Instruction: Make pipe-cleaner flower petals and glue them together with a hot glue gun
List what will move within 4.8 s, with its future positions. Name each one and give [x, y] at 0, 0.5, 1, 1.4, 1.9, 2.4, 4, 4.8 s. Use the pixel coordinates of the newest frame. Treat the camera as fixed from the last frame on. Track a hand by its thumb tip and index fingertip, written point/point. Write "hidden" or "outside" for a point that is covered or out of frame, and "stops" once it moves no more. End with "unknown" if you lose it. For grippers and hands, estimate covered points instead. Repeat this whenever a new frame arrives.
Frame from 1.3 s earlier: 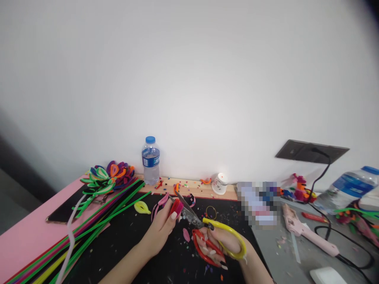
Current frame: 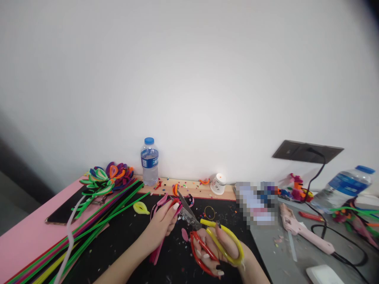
scissors with red and yellow handles: [205, 235] [199, 236] [198, 236] [197, 238] [197, 243] [196, 243] [196, 238] [197, 240]
bundle of pink, red and green pipe cleaners: [166, 227] [171, 211] [175, 210] [176, 210] [179, 213] [179, 213] hidden [177, 216]
left hand: [179, 204]/[177, 213] [179, 205]/[175, 220] [179, 208]/[177, 223] [182, 210]/[178, 226] [185, 213]/[181, 229] [183, 214]/[176, 229] unknown
right hand: [220, 225]/[201, 251] [209, 222]/[192, 251] [209, 222]/[188, 256] [197, 231]/[189, 257] [191, 239]/[191, 263] [192, 240]/[191, 265] [209, 228]/[190, 258] [203, 221]/[194, 262]

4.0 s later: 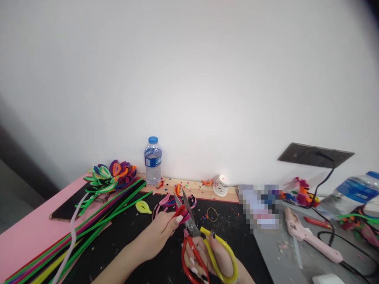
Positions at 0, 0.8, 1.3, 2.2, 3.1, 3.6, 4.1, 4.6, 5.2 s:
scissors with red and yellow handles: [199, 241] [201, 243] [210, 234] [218, 209] [218, 210] [222, 211] stops
bundle of pink, red and green pipe cleaners: hidden [180, 217] [182, 219] [181, 228] [159, 202] [147, 194] [148, 196] [150, 195] [144, 201]
right hand: [213, 231]/[193, 261] [206, 223]/[196, 264] [203, 220]/[204, 242] [221, 208]/[221, 199] [223, 204]/[220, 200] [224, 204]/[220, 201] stops

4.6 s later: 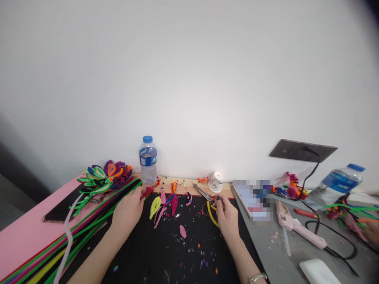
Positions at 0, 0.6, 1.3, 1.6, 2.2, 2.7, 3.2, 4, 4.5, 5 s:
bundle of pink, red and green pipe cleaners: [146, 193] [140, 200] [131, 210] stops
short red pipe cleaner: hidden [149, 180] [176, 210] [176, 209] [180, 210] [177, 216] [181, 216] [181, 226] [179, 230] [182, 221]
short magenta pipe cleaner: hidden [152, 177] [177, 207] [178, 212] [184, 228] stops
left hand: [141, 197]/[145, 193] [148, 186]/[149, 182] [180, 211]/[181, 212] [180, 210]/[181, 213] [180, 209]/[180, 219] [177, 209]/[179, 211] [176, 207]/[179, 216] [184, 222]/[185, 232] [182, 220]/[183, 234] [176, 209]/[183, 227]
right hand: [219, 199]/[214, 199] [221, 199]/[215, 199] [184, 227]/[183, 234] [186, 217]/[188, 228] [192, 208]/[195, 221] [185, 219]/[189, 223] [194, 208]/[196, 211] [187, 214]/[185, 222] [183, 218]/[185, 226] [190, 208]/[191, 218]

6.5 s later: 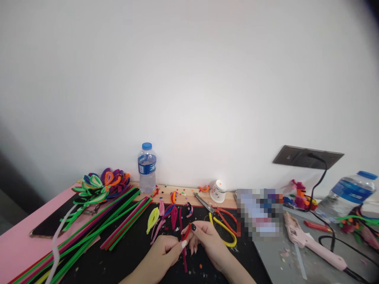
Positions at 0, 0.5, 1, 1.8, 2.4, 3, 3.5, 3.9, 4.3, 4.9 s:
short red pipe cleaner: [187, 234] [185, 244] [187, 236] [184, 233] [184, 229] [184, 231] stops
left hand: [187, 240]/[170, 261] [183, 250]/[170, 266] [181, 243]/[185, 247] [180, 239]/[183, 228] [177, 235]/[185, 224] [179, 235]/[186, 225] [178, 233]/[186, 226] [178, 234]/[186, 229] [178, 233]/[184, 232] [178, 232]/[183, 230]
right hand: [191, 224]/[182, 234] [184, 233]/[182, 242] [194, 220]/[188, 228] [192, 222]/[189, 227] [194, 218]/[189, 228] [190, 223]/[191, 234] [187, 226]/[190, 236] [187, 228]/[191, 238] [190, 226]/[190, 240] [189, 225]/[189, 238]

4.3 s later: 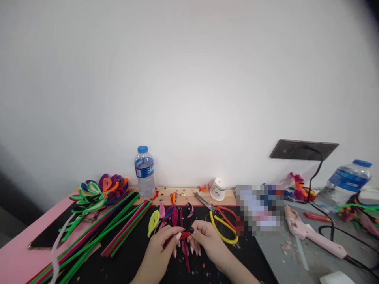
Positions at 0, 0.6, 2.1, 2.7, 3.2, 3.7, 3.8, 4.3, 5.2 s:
short red pipe cleaner: [184, 234] [184, 232] [184, 232] [185, 232] [183, 234] [184, 233] [183, 234] [184, 233] [168, 230]
short magenta pipe cleaner: [186, 246] [186, 246] [186, 246] [186, 246] [186, 246] [186, 246] [186, 246] [186, 246] [186, 234]
left hand: [179, 234]/[186, 232] [179, 233]/[184, 230] [177, 233]/[181, 227] [178, 232]/[182, 231] [178, 233]/[183, 228] [177, 231]/[181, 227] [177, 231]/[181, 228] [178, 232]/[182, 228] [173, 222]/[175, 236]
right hand: [191, 226]/[192, 240] [189, 225]/[191, 238] [189, 226]/[193, 234] [190, 224]/[193, 232] [188, 229]/[190, 237] [187, 229]/[189, 239] [186, 230]/[189, 240] [187, 228]/[192, 238] [191, 243]/[185, 236]

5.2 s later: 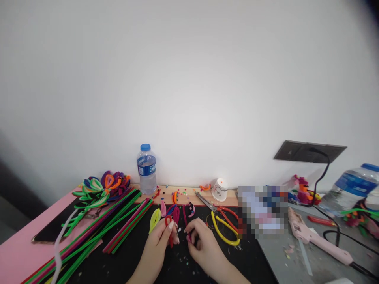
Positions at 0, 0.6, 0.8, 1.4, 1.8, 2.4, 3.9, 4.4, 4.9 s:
short red pipe cleaner: [169, 229] [170, 224] [170, 221] [170, 219] [174, 219] hidden hidden hidden hidden
short magenta pipe cleaner: [188, 234] [192, 235] [190, 225] [185, 230] [183, 229] [181, 231] [186, 249] [188, 251] [189, 256]
left hand: [175, 221]/[177, 236] [174, 221]/[177, 230] [173, 220]/[176, 220] [174, 222]/[177, 216] [179, 224]/[181, 219] [178, 227]/[182, 230] unknown
right hand: [192, 243]/[186, 236] [191, 238]/[189, 226] [191, 229]/[190, 226] [190, 238]/[187, 234] [189, 239]/[187, 234] [188, 235]/[189, 233] [188, 243]/[190, 243] [186, 249]/[186, 246] [186, 249]/[188, 249]

